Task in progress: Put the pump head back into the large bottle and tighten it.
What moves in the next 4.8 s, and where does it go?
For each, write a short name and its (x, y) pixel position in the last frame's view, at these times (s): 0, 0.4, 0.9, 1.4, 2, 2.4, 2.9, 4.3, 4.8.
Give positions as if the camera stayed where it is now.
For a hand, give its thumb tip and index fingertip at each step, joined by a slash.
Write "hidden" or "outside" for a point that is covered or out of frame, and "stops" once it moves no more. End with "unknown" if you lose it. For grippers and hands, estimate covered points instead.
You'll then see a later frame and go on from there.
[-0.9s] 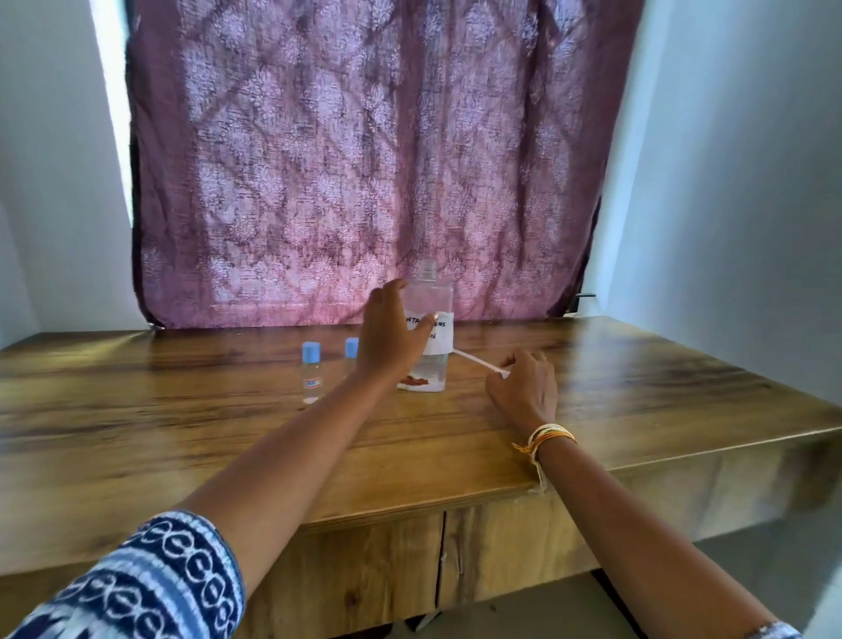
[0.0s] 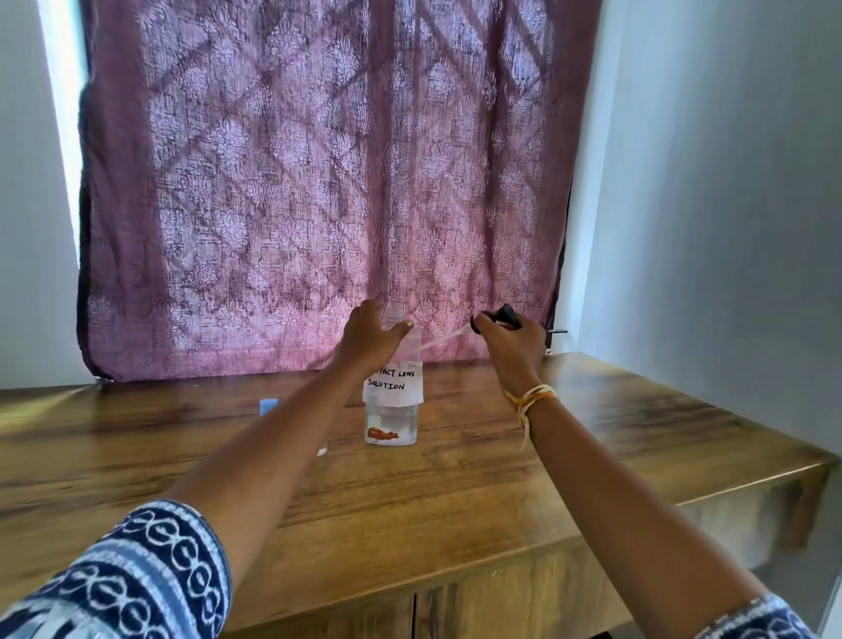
black pump head with dip tube: (495, 319) (477, 251) (456, 157) (437, 150) (399, 267) (395, 290) (400, 297) stops
large clear labeled solution bottle: (393, 379) (393, 379) (393, 379) (393, 379) (393, 379) (392, 381) (396, 401) (393, 412) (394, 412)
left hand: (409, 320)/(379, 302) (405, 321)/(393, 325) (406, 321)/(394, 325) (405, 322)/(395, 322) (404, 321)/(390, 333) (404, 320)/(392, 325) (411, 355)/(392, 337) (411, 357)/(405, 345) (410, 358)/(405, 348)
right hand: (476, 321)/(484, 329) (455, 254)/(464, 267) (438, 160)/(438, 177) (419, 161)/(424, 179) (379, 276)/(394, 288) (381, 303)/(388, 307) (388, 315)/(391, 313) (377, 332)/(397, 313) (364, 326)/(398, 306)

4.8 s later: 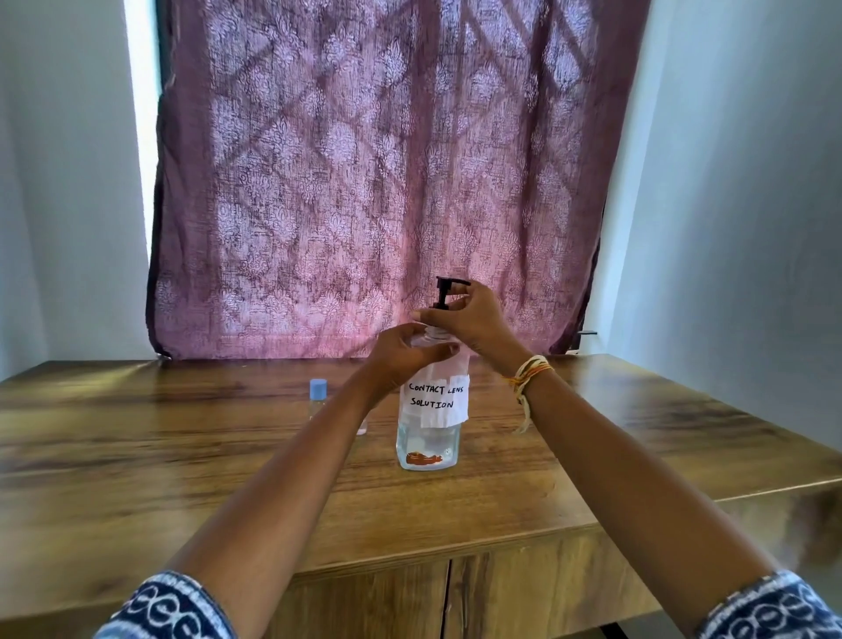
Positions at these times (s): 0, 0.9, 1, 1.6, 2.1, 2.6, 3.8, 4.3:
left hand: (451, 348)/(445, 339) (451, 347)/(443, 336) (452, 348)/(442, 337) (452, 348)/(446, 338) (452, 349)/(446, 338) (453, 347)/(444, 336) (418, 435)/(423, 409) (376, 434)/(382, 422)
right hand: (410, 316)/(440, 299) (424, 322)/(427, 312) (432, 324)/(424, 312) (423, 322)/(422, 310) (411, 323)/(418, 310) (424, 328)/(423, 313) (419, 459)/(416, 413) (410, 455)/(424, 412)

